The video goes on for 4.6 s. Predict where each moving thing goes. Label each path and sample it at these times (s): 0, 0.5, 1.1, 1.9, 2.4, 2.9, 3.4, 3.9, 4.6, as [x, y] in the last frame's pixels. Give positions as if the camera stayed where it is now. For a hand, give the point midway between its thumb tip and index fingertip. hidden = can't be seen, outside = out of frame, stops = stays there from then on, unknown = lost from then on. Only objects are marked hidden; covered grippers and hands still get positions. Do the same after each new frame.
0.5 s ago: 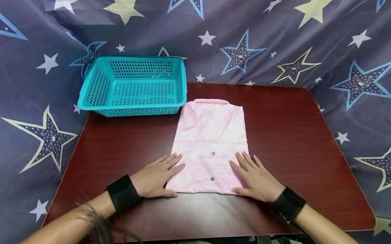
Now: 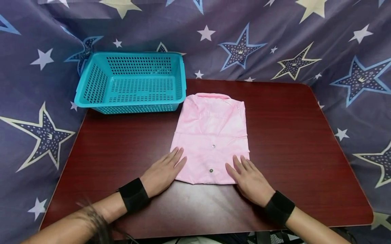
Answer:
pink button-up shirt: [211, 139] [211, 139] [210, 152] [212, 132] stops
left hand: [174, 162] [173, 165] [171, 184] [185, 109] [187, 114] [208, 128] [205, 127] [197, 127] [186, 132]
right hand: [224, 171] [228, 170] [235, 179] [233, 115] [227, 113] [203, 121] [201, 122] [204, 123] unknown

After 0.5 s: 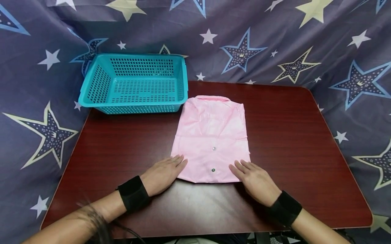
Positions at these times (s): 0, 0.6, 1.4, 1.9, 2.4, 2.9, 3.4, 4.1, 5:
pink button-up shirt: [212, 140] [212, 152] [213, 133] [213, 132] [213, 131] [213, 131] [213, 131] [213, 131] [210, 142]
left hand: [174, 165] [173, 184] [187, 110] [188, 115] [209, 129] [207, 128] [199, 128] [188, 133] [192, 155]
right hand: [228, 170] [236, 179] [234, 116] [228, 115] [204, 122] [202, 123] [205, 124] unknown

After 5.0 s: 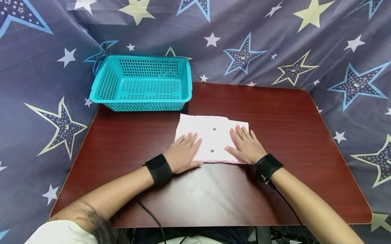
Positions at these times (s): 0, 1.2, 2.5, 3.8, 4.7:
pink button-up shirt: [213, 139] [212, 135] [221, 123] [218, 140] [206, 139]
left hand: [195, 150] [221, 143] [212, 110] [193, 152] [209, 135]
right hand: [220, 138] [226, 132] [227, 135] [220, 151] [209, 137]

